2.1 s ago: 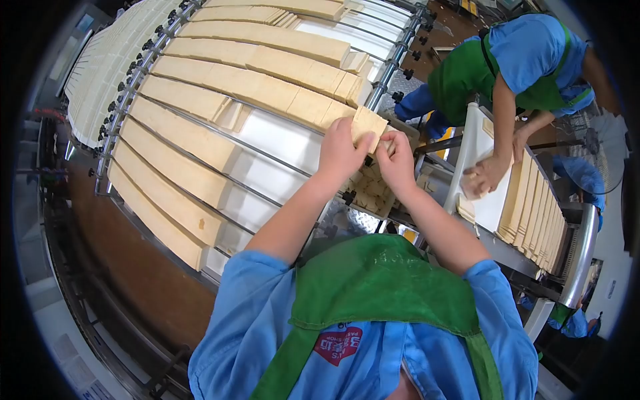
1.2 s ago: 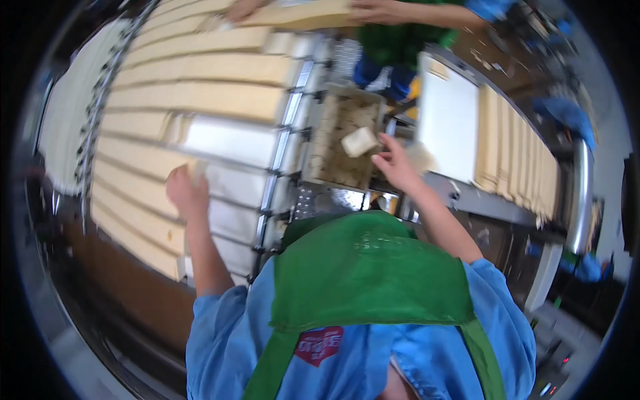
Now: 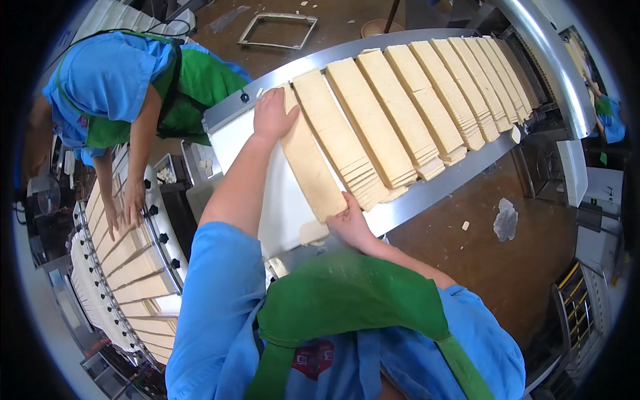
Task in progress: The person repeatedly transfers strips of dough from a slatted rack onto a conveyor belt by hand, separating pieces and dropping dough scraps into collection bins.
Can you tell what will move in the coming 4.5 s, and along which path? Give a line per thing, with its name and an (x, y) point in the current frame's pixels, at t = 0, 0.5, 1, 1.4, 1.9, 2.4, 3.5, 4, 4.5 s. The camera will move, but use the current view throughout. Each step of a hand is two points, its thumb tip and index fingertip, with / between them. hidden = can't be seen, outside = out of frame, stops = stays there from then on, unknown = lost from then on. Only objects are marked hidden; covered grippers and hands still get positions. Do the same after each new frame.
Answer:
long strip of dough slices: (310, 165) (271, 187) (208, 265) (182, 324) (166, 322) (171, 301) (154, 338) stops
long strip of dough slices: (370, 120) (370, 120) (370, 120) (370, 120) (370, 120) (370, 120) (324, 146) (322, 159) (277, 191)
left hand: (294, 105)/(282, 89) (238, 150)/(212, 151) (193, 237)/(182, 238) (158, 308)/(166, 305) (154, 302)/(154, 303) (147, 305)/(146, 305) (256, 193)/(258, 189) (313, 100)/(297, 80) (232, 167)/(209, 172)
right hand: (329, 218)/(344, 195) (316, 223)/(324, 186) (289, 241)/(277, 206) (218, 304)/(207, 288) (188, 313)/(186, 311) (185, 314)/(185, 309) (356, 208)/(369, 190) (347, 216)/(356, 191) (335, 222)/(338, 189)

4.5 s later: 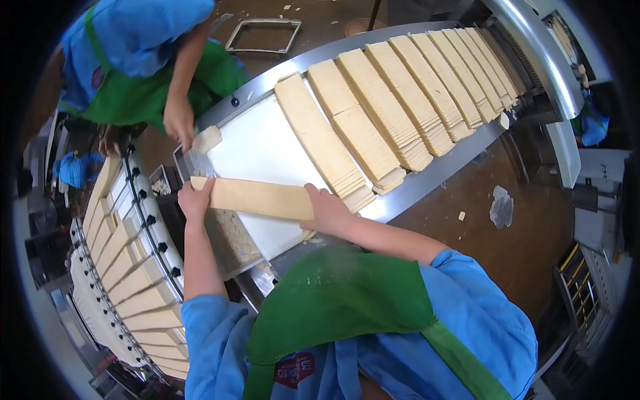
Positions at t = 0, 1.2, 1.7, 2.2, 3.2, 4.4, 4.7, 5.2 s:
long strip of dough slices: (255, 198) (209, 324) (190, 334) (184, 336) (153, 323) stops
short stack of dough slices: hidden hidden hidden (202, 341) (192, 371) hidden hidden hidden
long strip of dough slices: (355, 122) (355, 122) (355, 122) (355, 122) (355, 122) (301, 150) (311, 147) (294, 167)
left hand: (212, 179)/(192, 185) (179, 334)/(179, 335) (174, 358)/(169, 349) (209, 347)/(192, 345) (196, 366)/(188, 366) (293, 138)/(273, 132) (297, 118)/(270, 104) (264, 126)/(241, 114)
right hand: (308, 224)/(309, 192) (221, 347)/(209, 335) (207, 341)/(197, 330) (215, 340)/(203, 330) (249, 302)/(248, 294) (337, 209)/(348, 186) (350, 207)/(360, 182) (333, 217)/(339, 185)

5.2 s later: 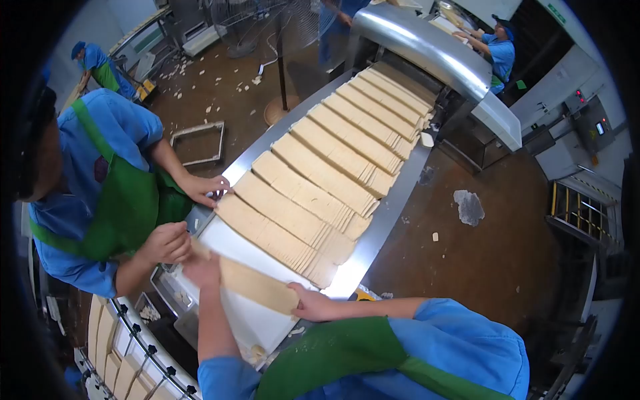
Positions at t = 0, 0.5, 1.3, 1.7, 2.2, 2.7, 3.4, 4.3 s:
long strip of dough slices: (247, 281) (243, 333) outside outside outside outside hidden hidden
long strip of dough slices: (309, 195) (309, 195) (309, 195) (309, 195) (309, 195) (309, 195) (262, 257) (239, 324)
left hand: (211, 253)/(190, 248) (208, 339)/(196, 343) outside outside outside outside/(219, 399) (227, 234)/(214, 224) (206, 332)/(194, 336)
right hand: (293, 312)/(289, 283) (285, 318)/(265, 296) outside outside outside (319, 301)/(322, 289) (299, 298)/(303, 273) (288, 320)/(266, 299)

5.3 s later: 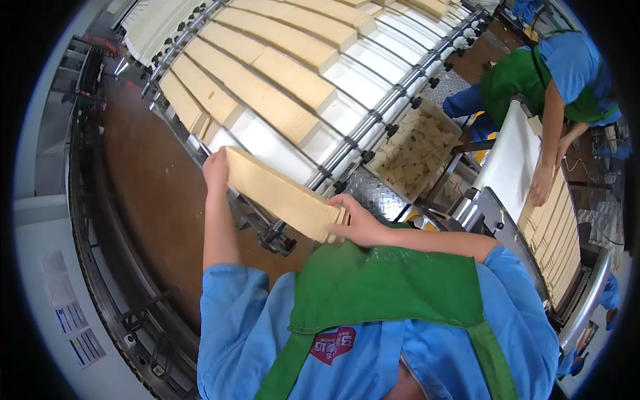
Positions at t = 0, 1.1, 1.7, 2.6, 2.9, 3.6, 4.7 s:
long strip of dough slices: (283, 196) (230, 156) (230, 156) hidden hidden hidden hidden
square dough scrap: hidden (190, 136) (391, 155) hidden hidden hidden hidden
square dough scrap: hidden (264, 194) (450, 158) hidden hidden hidden hidden
long strip of dough slices: (549, 219) (549, 219) (549, 219) (532, 189) (529, 193) (523, 159) (393, 57)
left hand: (221, 148)/(228, 152) (183, 139)/(186, 133) (390, 156)/(391, 142) (553, 173)/(555, 168) (554, 178)/(557, 162) (529, 132)/(515, 111) (404, 67)/(399, 59)
right hand: (330, 230)/(330, 204) (268, 199)/(262, 188) (472, 196)/(469, 192) (525, 226)/(525, 225) (524, 227)/(525, 224) (534, 203)/(547, 190) (445, 91)/(444, 86)

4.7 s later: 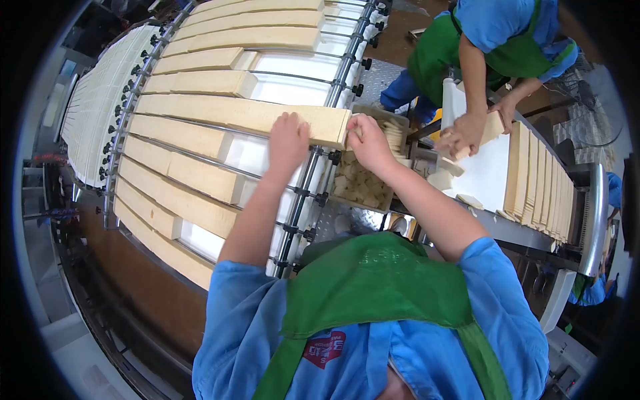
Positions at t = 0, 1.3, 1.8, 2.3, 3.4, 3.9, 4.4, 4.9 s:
long strip of dough slices: (288, 121) (252, 113) (252, 113) (252, 113) hidden hidden hidden hidden
square dough scrap: (350, 130) (283, 181) hidden hidden hidden hidden hidden hidden
long strip of dough slices: (516, 170) (516, 170) (516, 170) (495, 158) (497, 158) (477, 158) (313, 271) (216, 299)
square dough scrap: hidden hidden hidden hidden hidden hidden (380, 255) (278, 285)
left hand: (303, 125)/(296, 117) (246, 145)/(231, 129) (248, 135)/(238, 122) (452, 140)/(453, 132) (491, 119)/(478, 100) (452, 128)/(424, 112) (212, 229)/(214, 226) (189, 246)/(183, 245)
right hand: (353, 133)/(351, 126) (278, 167)/(282, 170) (441, 193)/(437, 190) (505, 207)/(508, 204) (502, 200)/(505, 185) (492, 194)/(503, 169) (375, 262)/(367, 236) (279, 291)/(267, 265)

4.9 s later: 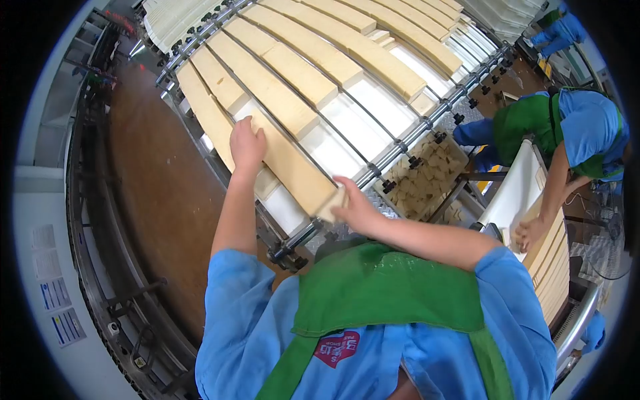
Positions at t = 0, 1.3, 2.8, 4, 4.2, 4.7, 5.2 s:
long strip of dough slices: (290, 167) (489, 157) hidden hidden hidden hidden hidden
long strip of dough slices: (547, 250) (547, 250) (520, 204) (397, 108) (398, 109) (370, 85) (370, 85)
short stack of dough slices: hidden hidden hidden hidden hidden (429, 146) (351, 117)
left hand: (259, 125)/(252, 121) (519, 205)/(518, 203) (513, 160)/(503, 153) (422, 128)/(409, 107) (428, 140)/(416, 114) (427, 132)/(422, 123) (341, 105)/(333, 96)
right hand: (332, 210)/(334, 180) (521, 273)/(523, 275) (522, 241)/(536, 229) (435, 143)/(446, 129) (436, 146)/(447, 132) (435, 164)/(450, 150) (359, 133)/(363, 128)

